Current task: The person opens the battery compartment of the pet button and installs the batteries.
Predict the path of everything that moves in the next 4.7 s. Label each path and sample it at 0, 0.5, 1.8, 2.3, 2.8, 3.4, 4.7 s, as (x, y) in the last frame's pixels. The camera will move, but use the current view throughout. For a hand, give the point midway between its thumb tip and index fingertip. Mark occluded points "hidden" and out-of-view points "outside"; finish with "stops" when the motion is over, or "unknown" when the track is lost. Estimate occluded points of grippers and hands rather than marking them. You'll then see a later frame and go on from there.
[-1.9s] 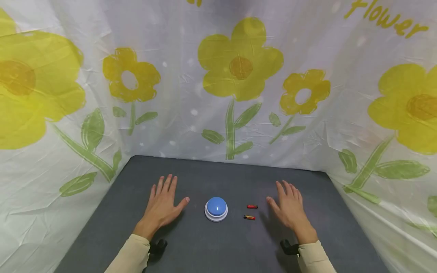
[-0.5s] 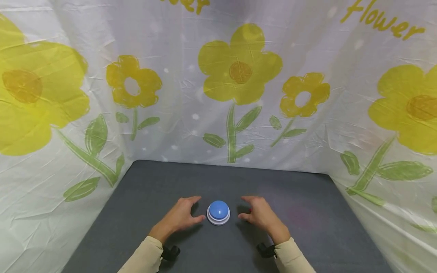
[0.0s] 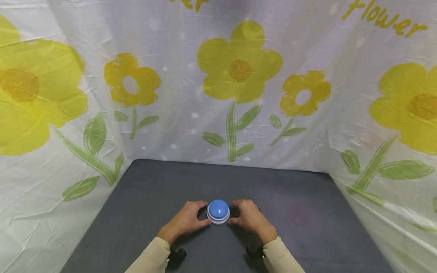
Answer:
blue and white pet button: (218, 212) (218, 212) (215, 190) (217, 183) (217, 184) (217, 194) (217, 215)
white battery cover: hidden hidden hidden hidden (217, 179) (217, 188) (218, 209)
left hand: (207, 211) (209, 212) (202, 193) (201, 184) (203, 182) (204, 193) (206, 215)
right hand: (226, 212) (221, 213) (222, 194) (224, 186) (224, 187) (225, 195) (224, 216)

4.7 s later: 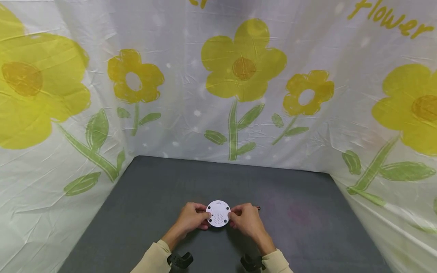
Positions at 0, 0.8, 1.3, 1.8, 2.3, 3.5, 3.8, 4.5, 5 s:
white battery cover: (218, 207) (218, 207) (217, 207) (216, 207) (214, 207) (214, 207) (216, 204) (253, 196) (270, 204)
right hand: (225, 214) (225, 210) (217, 204) (212, 205) (211, 206) (210, 205) (214, 201) (251, 194) (268, 202)

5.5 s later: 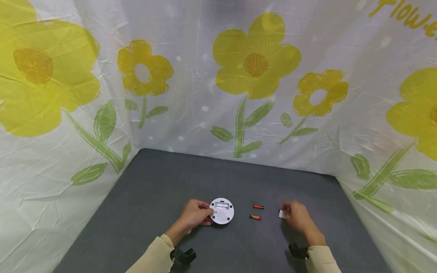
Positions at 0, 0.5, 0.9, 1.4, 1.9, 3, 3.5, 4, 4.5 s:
red and black battery: (258, 206) (258, 206) (258, 206) (258, 206) (257, 207) (248, 196) (232, 197) (224, 201) (221, 204)
right hand: (279, 211) (280, 212) (276, 206) (263, 203) (255, 206) (244, 198) (228, 199) (222, 202) (218, 203)

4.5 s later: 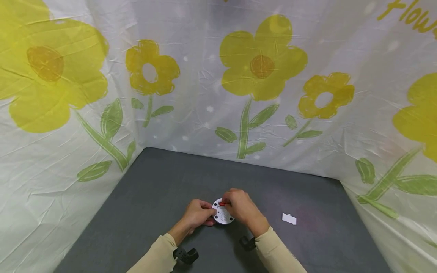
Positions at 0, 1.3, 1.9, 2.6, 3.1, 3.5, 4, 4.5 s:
right hand: (221, 203) (226, 202) (226, 203) (227, 204) (233, 201) (244, 206) (252, 216) (252, 217)

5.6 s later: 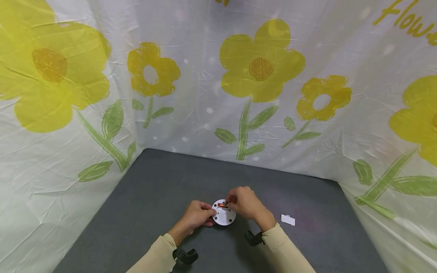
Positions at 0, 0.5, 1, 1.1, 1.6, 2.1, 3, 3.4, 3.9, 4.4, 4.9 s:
right hand: (224, 203) (216, 205) (216, 206) (216, 206) (216, 200) (215, 203) (220, 201) (235, 197) (264, 200) (279, 210) (281, 217)

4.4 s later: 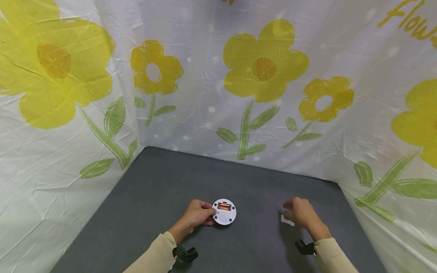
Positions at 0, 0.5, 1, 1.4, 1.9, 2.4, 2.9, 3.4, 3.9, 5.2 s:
white battery cover: (287, 220) (286, 218) (284, 217) (274, 205) (256, 194) (236, 195) (225, 200) (222, 204) stops
right hand: (279, 210) (281, 218) (279, 216) (269, 206) (251, 196) (232, 195) (221, 200) (218, 203) (219, 202) (222, 200)

